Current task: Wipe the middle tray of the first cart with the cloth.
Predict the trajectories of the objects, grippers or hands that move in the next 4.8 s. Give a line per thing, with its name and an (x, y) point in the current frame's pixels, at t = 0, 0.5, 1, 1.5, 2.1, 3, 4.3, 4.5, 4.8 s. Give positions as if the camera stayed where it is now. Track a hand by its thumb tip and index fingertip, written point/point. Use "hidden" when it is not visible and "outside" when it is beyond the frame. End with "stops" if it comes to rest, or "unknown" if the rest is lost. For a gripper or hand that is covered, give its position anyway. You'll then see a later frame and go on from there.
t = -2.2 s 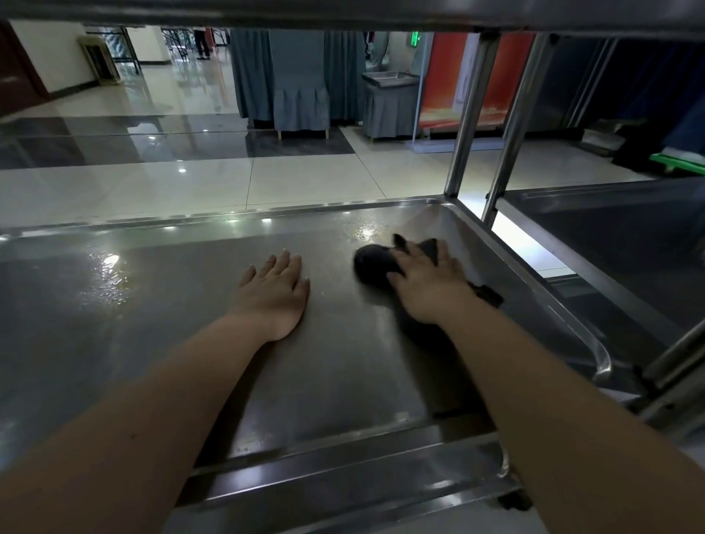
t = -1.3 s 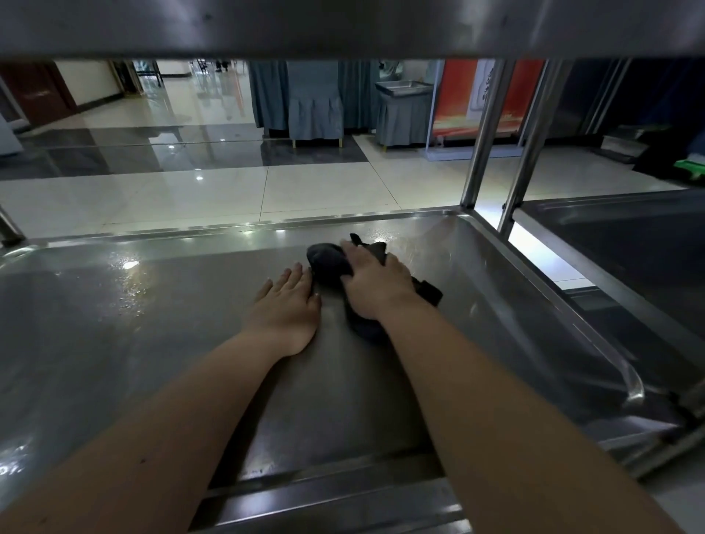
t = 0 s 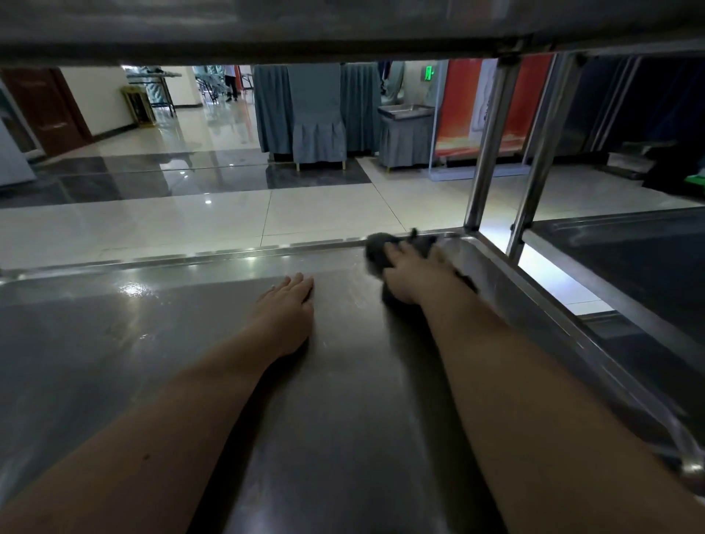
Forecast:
dark gray cleaning cloth: (410, 269) (466, 262) (462, 253) (293, 282) (495, 280) (542, 366) (331, 403) (312, 466) (289, 469)
left hand: (309, 296)/(310, 269) (311, 293)/(302, 268) (261, 293)/(260, 267) (260, 291)/(259, 265) (269, 288)/(266, 259) (322, 474)/(294, 350) outside outside outside
right hand: (391, 267)/(392, 240) (445, 260)/(451, 236) (449, 257)/(453, 235) (276, 286)/(267, 260) (484, 281)/(475, 256) (517, 356)/(499, 317) (328, 386)/(324, 346) (292, 451)/(294, 403) (258, 460)/(280, 391)

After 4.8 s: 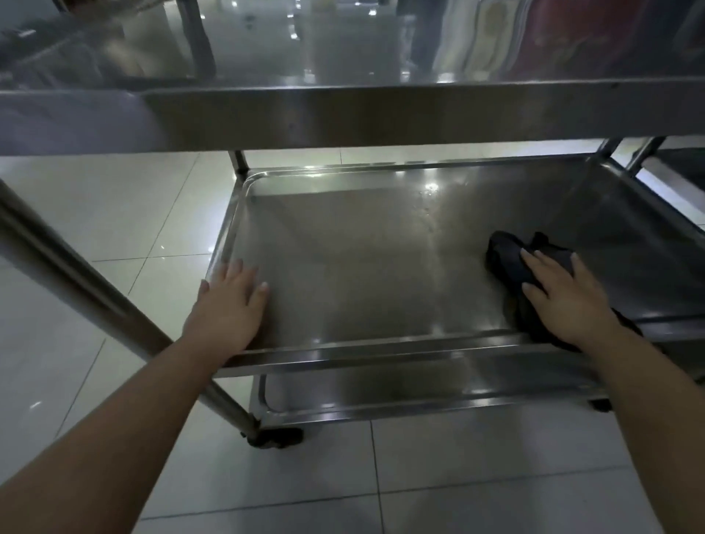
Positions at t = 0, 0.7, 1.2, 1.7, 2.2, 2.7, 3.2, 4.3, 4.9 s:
dark gray cleaning cloth: (542, 288) (313, 294) (537, 268) (292, 268) (357, 240) (457, 222) (338, 218) (441, 185) (285, 197)
left hand: (262, 282)/(254, 262) (250, 301)/(247, 268) (239, 293)/(238, 267) (233, 291)/(234, 257) (224, 287)/(211, 255) (243, 231)/(240, 227) (243, 230)/(242, 227) (270, 205)/(273, 209) (266, 223)/(264, 224)
right hand: (526, 283)/(525, 253) (289, 301)/(286, 265) (526, 255)/(525, 230) (273, 272)/(265, 240) (343, 234)/(338, 212) (446, 217)/(442, 197) (325, 217)/(313, 197) (430, 176)/(440, 166) (277, 201)/(263, 186)

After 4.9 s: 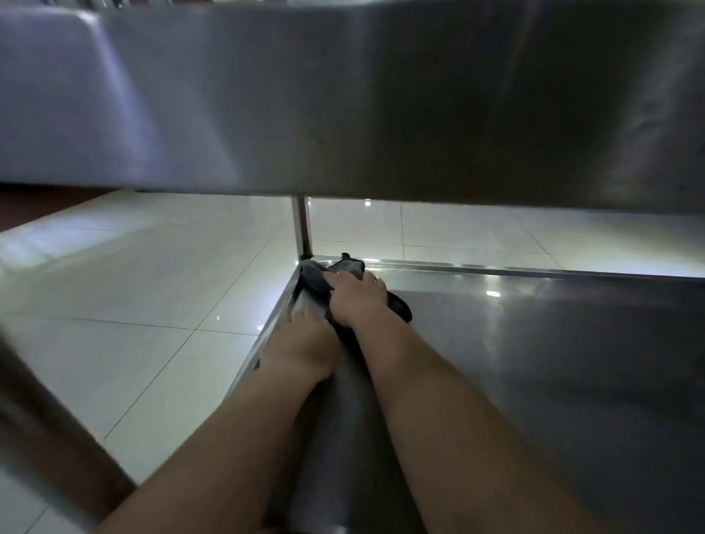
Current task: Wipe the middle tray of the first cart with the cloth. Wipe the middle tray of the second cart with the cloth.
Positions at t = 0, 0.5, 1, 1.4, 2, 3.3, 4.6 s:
dark gray cleaning cloth: (346, 290) (321, 338) (329, 477) (332, 505) (324, 482) hidden outside
left hand: (320, 319)/(316, 319) (260, 347)/(273, 338) (300, 409)/(309, 380) (305, 427)/(313, 388) (279, 476)/(281, 402) unknown
right hand: (336, 293)/(323, 274) (309, 343)/(284, 324) (301, 525)/(266, 511) outside/(306, 498) (335, 522)/(312, 482) unknown

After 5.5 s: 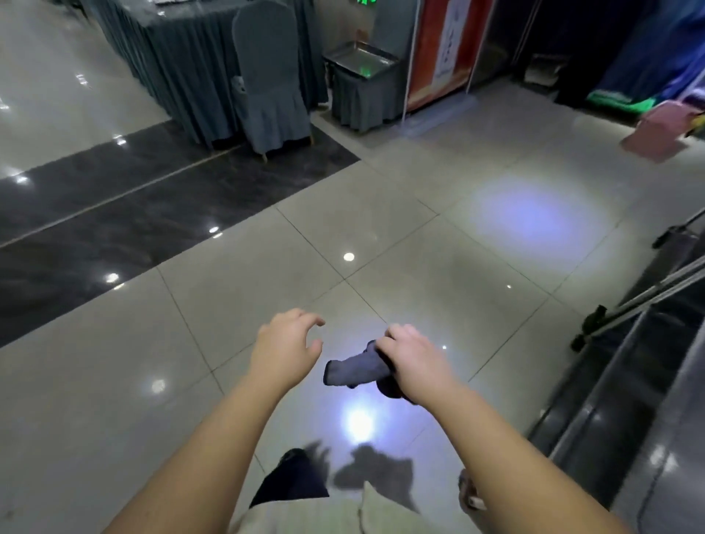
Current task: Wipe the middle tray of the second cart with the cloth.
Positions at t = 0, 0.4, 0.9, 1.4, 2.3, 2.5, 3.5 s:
dark gray cleaning cloth: (372, 370) (440, 259) (609, 263) (647, 285) (584, 357) (599, 371) (570, 485)
left hand: (318, 334)/(321, 319) (419, 226)/(423, 219) (610, 214)/(622, 213) (677, 252)/(691, 258) (621, 343)/(624, 345) (642, 358)/(650, 363) (625, 420)/(649, 437)
right hand: (398, 368)/(379, 354) (448, 268)/(446, 260) (606, 259)/(617, 261) (644, 285)/(660, 287) (585, 360)/(592, 363) (610, 373)/(610, 378) (589, 476)/(602, 505)

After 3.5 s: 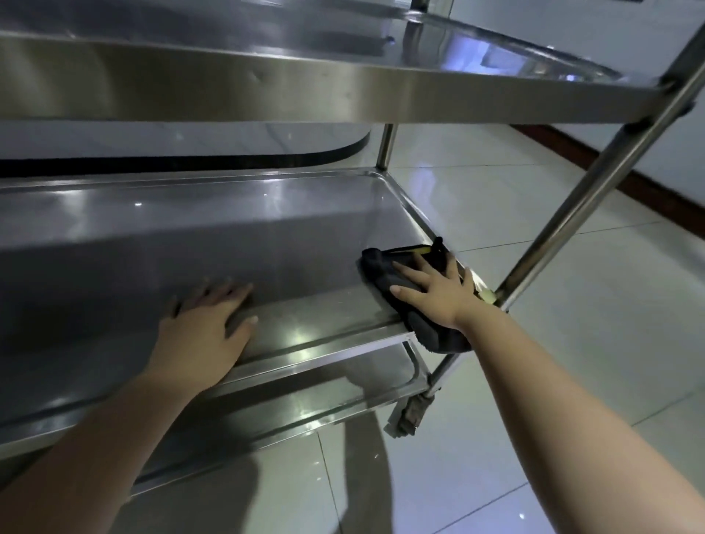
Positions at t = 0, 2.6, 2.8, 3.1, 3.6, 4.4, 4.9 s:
dark gray cleaning cloth: (424, 292) (408, 288) (434, 285) (414, 290) (386, 291) (251, 310) (148, 323)
left hand: (255, 311)/(250, 276) (190, 299)/(189, 276) (223, 303)/(222, 277) (219, 302)/(218, 275) outside outside/(1, 322) outside
right hand: (393, 286)/(394, 263) (383, 270)/(382, 254) (415, 269)/(415, 254) (388, 274)/(394, 255) (347, 276)/(359, 257) (194, 299)/(212, 268) (69, 313)/(100, 275)

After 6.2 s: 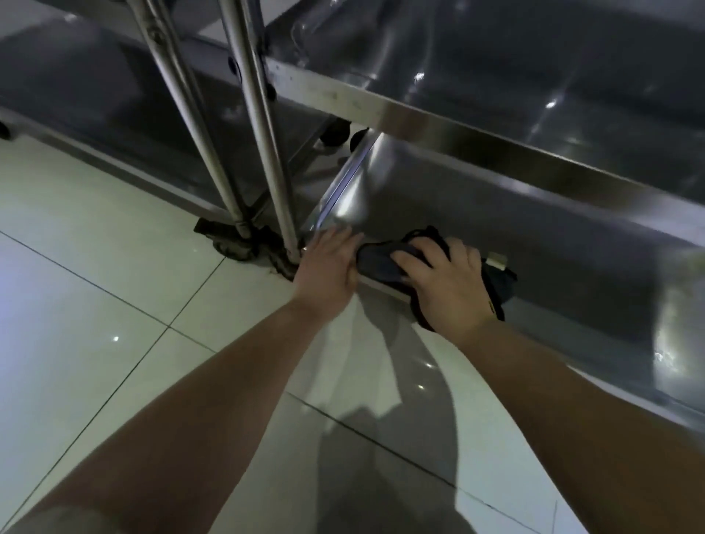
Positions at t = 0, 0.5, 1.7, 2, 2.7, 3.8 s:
dark gray cleaning cloth: (437, 275) (404, 279) (562, 293) (519, 279) (521, 284) (395, 265)
left hand: (352, 261)/(358, 235) (350, 271)/(339, 250) (350, 265)/(326, 233) (348, 265)/(324, 232) (348, 264)/(326, 234) (348, 259)/(320, 227)
right hand: (417, 282)/(399, 252) (378, 294)/(385, 267) (539, 273)/(556, 260) (496, 260)/(513, 245) (501, 265)/(518, 252) (374, 268)/(360, 248)

